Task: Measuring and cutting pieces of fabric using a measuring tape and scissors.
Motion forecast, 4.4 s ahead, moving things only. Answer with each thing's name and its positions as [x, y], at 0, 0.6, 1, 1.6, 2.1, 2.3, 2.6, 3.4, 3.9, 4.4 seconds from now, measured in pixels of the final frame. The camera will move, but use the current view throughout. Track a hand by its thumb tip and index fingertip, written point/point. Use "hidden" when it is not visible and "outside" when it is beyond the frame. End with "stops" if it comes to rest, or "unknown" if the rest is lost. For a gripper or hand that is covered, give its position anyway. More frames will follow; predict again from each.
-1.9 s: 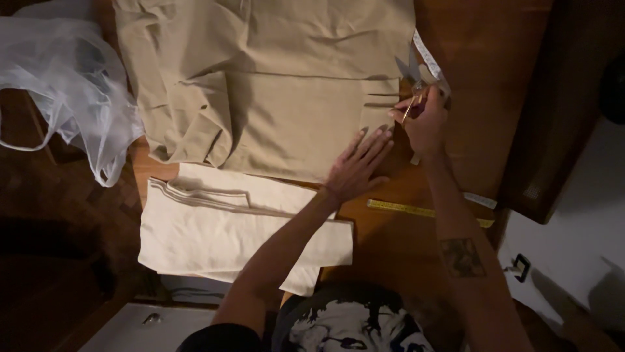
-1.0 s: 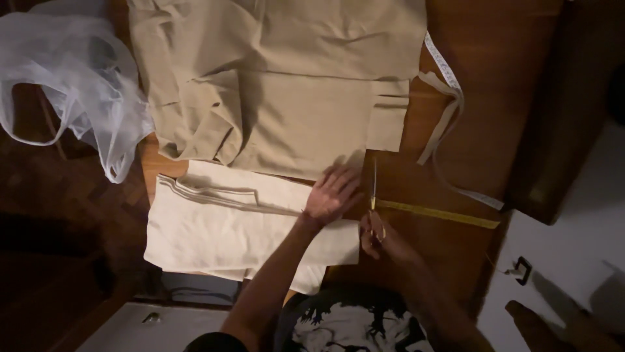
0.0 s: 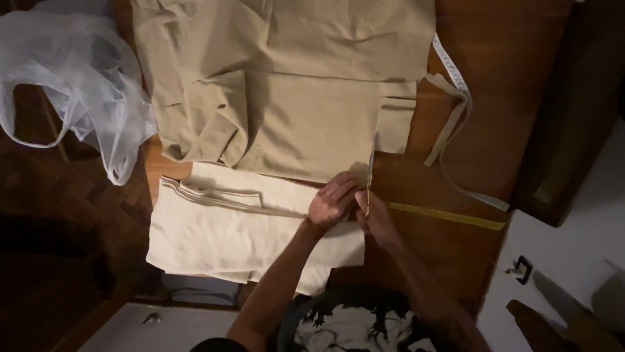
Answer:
gold-handled scissors: [369, 180] [370, 177] [371, 175] [371, 169] [373, 166] [373, 164] [371, 160] [370, 152] [373, 148] [375, 142]
left hand: [355, 200]/[357, 187] [355, 202]/[357, 189] [354, 199]/[358, 187] [354, 201]/[358, 189] [354, 200]/[357, 189] [355, 200]/[360, 185] [365, 181]/[369, 154] [366, 170]/[365, 136] [370, 174]/[368, 138] [371, 177]/[369, 139]
right hand: [361, 195]/[359, 206] [363, 189]/[359, 202] [363, 186]/[359, 198] [364, 180]/[364, 197] [363, 177]/[361, 190] [366, 175]/[364, 190] [366, 172]/[363, 193] [362, 165]/[355, 179] [362, 162]/[357, 173] [365, 156]/[359, 168]

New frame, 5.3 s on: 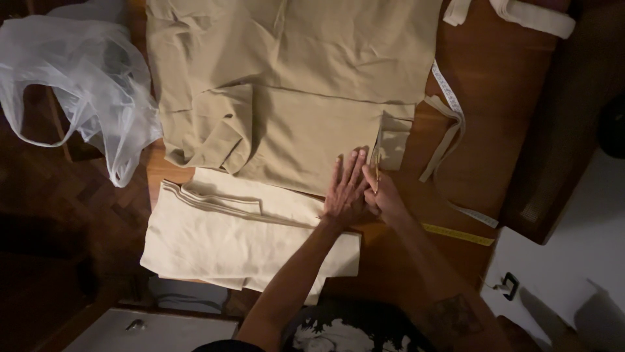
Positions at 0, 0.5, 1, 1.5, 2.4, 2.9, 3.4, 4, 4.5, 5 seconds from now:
gold-handled scissors: [377, 154] [378, 152] [376, 145] [377, 163] [430, 257] [420, 258] [410, 261] stops
small khaki fabric piece: [394, 144] [394, 144] [394, 144] [394, 144] [392, 217] [287, 309] [248, 288] [221, 256] [224, 261] [224, 261]
folded cream fabric: [239, 242] [239, 242] [239, 242] [239, 242] [239, 242] [239, 242] [249, 228] [260, 226] [255, 251] [254, 246]
left hand: [378, 203]/[370, 162] [375, 198]/[370, 162] [377, 198]/[368, 162] [376, 199]/[368, 164] [385, 225]/[385, 211] [286, 303]/[280, 289] [244, 287]/[240, 279] [212, 252]/[196, 247] [339, 295]/[328, 270] [327, 270]/[324, 263]
right hand: [368, 168]/[365, 183] [370, 164]/[366, 183] [369, 156]/[370, 178] [374, 182]/[370, 192] [409, 261]/[431, 259] [408, 268]/[424, 259] [339, 229]/[356, 218] [351, 245]/[358, 238] [345, 274]/[343, 264] [397, 237]/[402, 230]

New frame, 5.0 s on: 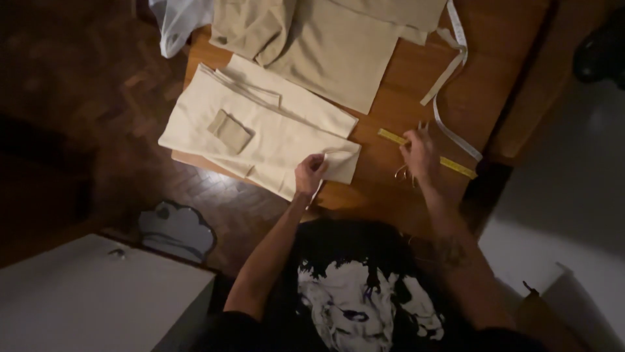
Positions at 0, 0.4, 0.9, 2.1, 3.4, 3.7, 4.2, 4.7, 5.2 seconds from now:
gold-handled scissors: [418, 156] [414, 150] [417, 112] [424, 103] stops
yellow and white measuring tape: [441, 160] [441, 160] [441, 160] [350, 173] stops
left hand: [327, 160]/[325, 156] [331, 169]/[329, 163] [340, 177]/[340, 172] [351, 154]/[351, 147] [350, 156]/[355, 151] [352, 154]/[359, 142] stops
right hand: [401, 143]/[408, 133] [407, 150]/[423, 138] [418, 118]/[418, 107] [349, 183]/[357, 180] [350, 178]/[349, 189] [351, 177]/[352, 186] [351, 176]/[354, 182] [353, 166]/[356, 175] [353, 167]/[356, 175]

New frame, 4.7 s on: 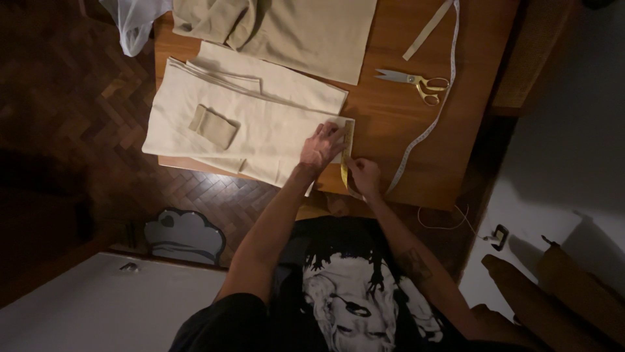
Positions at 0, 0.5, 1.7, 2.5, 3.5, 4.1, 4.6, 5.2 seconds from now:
yellow and white measuring tape: [345, 166] [346, 165] [367, 138] [386, 94] [352, 36] [350, 30] [351, 28] [350, 33]
left hand: [344, 147]/[347, 129] [345, 148]/[347, 130] [367, 146]/[366, 125] [373, 87]/[375, 74] outside outside outside [334, 28]/[338, 20]
right hand: [347, 158]/[351, 166] [347, 158]/[352, 165] [374, 144]/[373, 136] [395, 99]/[392, 93] [349, 57]/[353, 56] [340, 54]/[354, 53] stops

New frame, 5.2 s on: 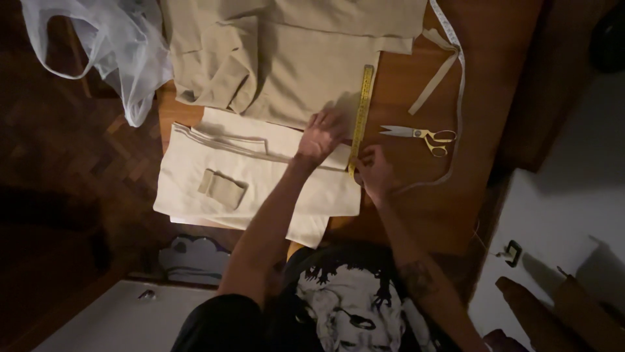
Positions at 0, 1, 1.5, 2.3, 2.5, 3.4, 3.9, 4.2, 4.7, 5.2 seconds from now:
yellow and white measuring tape: [358, 132] [357, 132] [358, 135] [371, 150] [371, 151] [369, 151] [368, 152] [368, 151] [364, 150] [367, 145]
left hand: [342, 138]/[346, 127] [343, 140]/[343, 131] [343, 146]/[346, 133] [351, 187]/[353, 173] [350, 187]/[353, 172] [342, 190]/[341, 184] [342, 188]/[338, 180] [345, 181]/[343, 172] [357, 118]/[355, 107] [375, 119]/[363, 118]
right hand: [352, 158]/[364, 152] [351, 162]/[361, 155] [355, 166]/[364, 159] [376, 176]/[382, 171] [375, 177]/[382, 171] [374, 176]/[380, 170] [373, 176]/[380, 170] [373, 175]/[376, 168] [361, 174]/[361, 169] [365, 158]/[369, 157]

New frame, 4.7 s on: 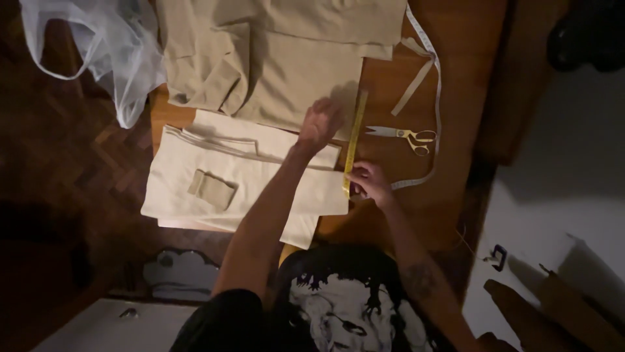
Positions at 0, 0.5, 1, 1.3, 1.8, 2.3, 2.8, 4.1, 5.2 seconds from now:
yellow and white measuring tape: [352, 152] [354, 147] [357, 142] [355, 139] [355, 137] [354, 133] [355, 130] [352, 133] [350, 137]
left hand: [343, 120]/[342, 109] [362, 121]/[350, 120] [354, 125]/[356, 114] [360, 99]/[355, 91] [366, 93]/[364, 82] [364, 87]/[360, 76] [363, 87]/[362, 70] [359, 121]/[362, 89] [358, 116]/[362, 82]
right hand: [348, 175]/[349, 170] [352, 159]/[356, 159] [349, 158]/[357, 157] [350, 156]/[359, 153] [350, 157]/[357, 151] [348, 154]/[355, 151] [347, 151]/[359, 149] [349, 145]/[360, 147] [415, 145]/[420, 137]

